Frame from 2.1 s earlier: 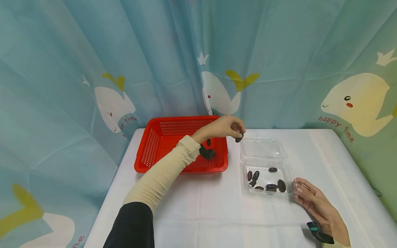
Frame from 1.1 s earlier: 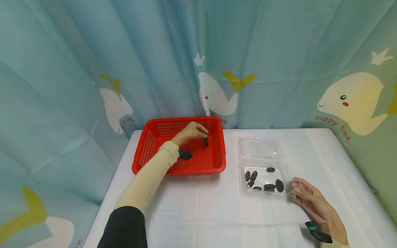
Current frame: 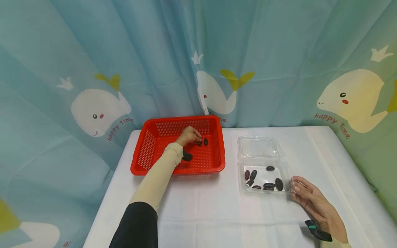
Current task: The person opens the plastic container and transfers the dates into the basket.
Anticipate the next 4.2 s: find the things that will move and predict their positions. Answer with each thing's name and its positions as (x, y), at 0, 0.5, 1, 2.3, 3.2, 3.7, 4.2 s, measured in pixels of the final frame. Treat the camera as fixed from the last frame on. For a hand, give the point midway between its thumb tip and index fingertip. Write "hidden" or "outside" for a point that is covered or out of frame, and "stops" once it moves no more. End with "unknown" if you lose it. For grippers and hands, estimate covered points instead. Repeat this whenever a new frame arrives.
left hand: (201, 139) (201, 140) (201, 133) (239, 157) (267, 185) (272, 189) (268, 187)

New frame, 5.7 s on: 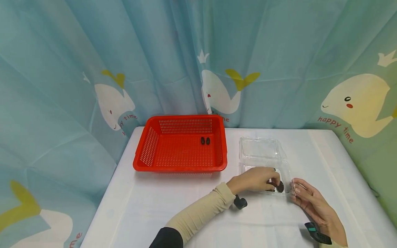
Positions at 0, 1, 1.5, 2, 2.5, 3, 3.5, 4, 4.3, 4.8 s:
dark date: (272, 183) (270, 170) (259, 158) (242, 145) (226, 135) (211, 131) (200, 135) (197, 139) stops
left hand: (276, 188) (276, 172) (263, 156) (246, 141) (227, 131) (211, 126) (200, 130) (199, 134) (198, 137) (198, 137)

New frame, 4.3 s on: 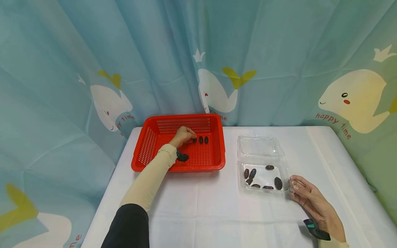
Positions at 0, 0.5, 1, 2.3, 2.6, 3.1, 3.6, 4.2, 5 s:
left hand: (196, 136) (196, 137) (196, 137) (220, 133) (237, 144) (261, 163) (270, 173) (275, 180) (281, 183)

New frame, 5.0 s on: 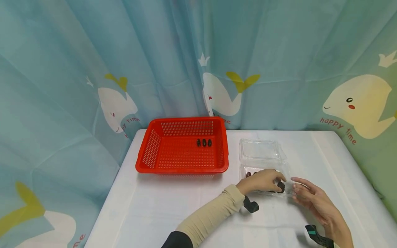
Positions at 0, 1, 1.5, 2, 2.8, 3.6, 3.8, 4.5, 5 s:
large dark date: (281, 187) (277, 182) (277, 183) (276, 181) (274, 175) (240, 144) (231, 140) (206, 133) (197, 135)
clear plastic clamshell container: (264, 168) (262, 164) (261, 164) (261, 164) (261, 164) (262, 161) (263, 160) (265, 155) (265, 155)
left hand: (284, 187) (280, 183) (279, 185) (278, 185) (277, 175) (242, 142) (233, 137) (205, 130) (195, 131)
right hand: (295, 184) (291, 178) (290, 177) (290, 177) (290, 178) (291, 176) (292, 175) (294, 168) (293, 168)

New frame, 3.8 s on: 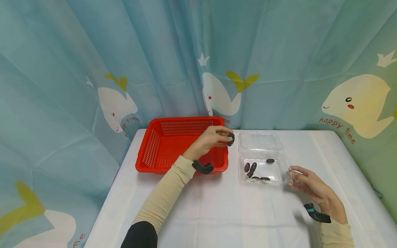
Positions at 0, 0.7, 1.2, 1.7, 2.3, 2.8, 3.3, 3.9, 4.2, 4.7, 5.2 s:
large dark date: (231, 139) (206, 133) (197, 135) (192, 139) (192, 142) stops
left hand: (232, 136) (204, 130) (195, 131) (192, 134) (192, 138) (191, 139) (192, 137) (208, 130) (222, 132) (247, 141) (258, 151)

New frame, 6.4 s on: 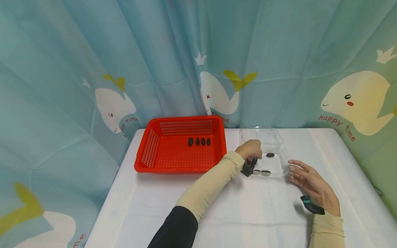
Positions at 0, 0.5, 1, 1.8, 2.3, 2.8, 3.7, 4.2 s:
dark date: (254, 161) hidden hidden (271, 163) (268, 160) (253, 152) (209, 135) (186, 135)

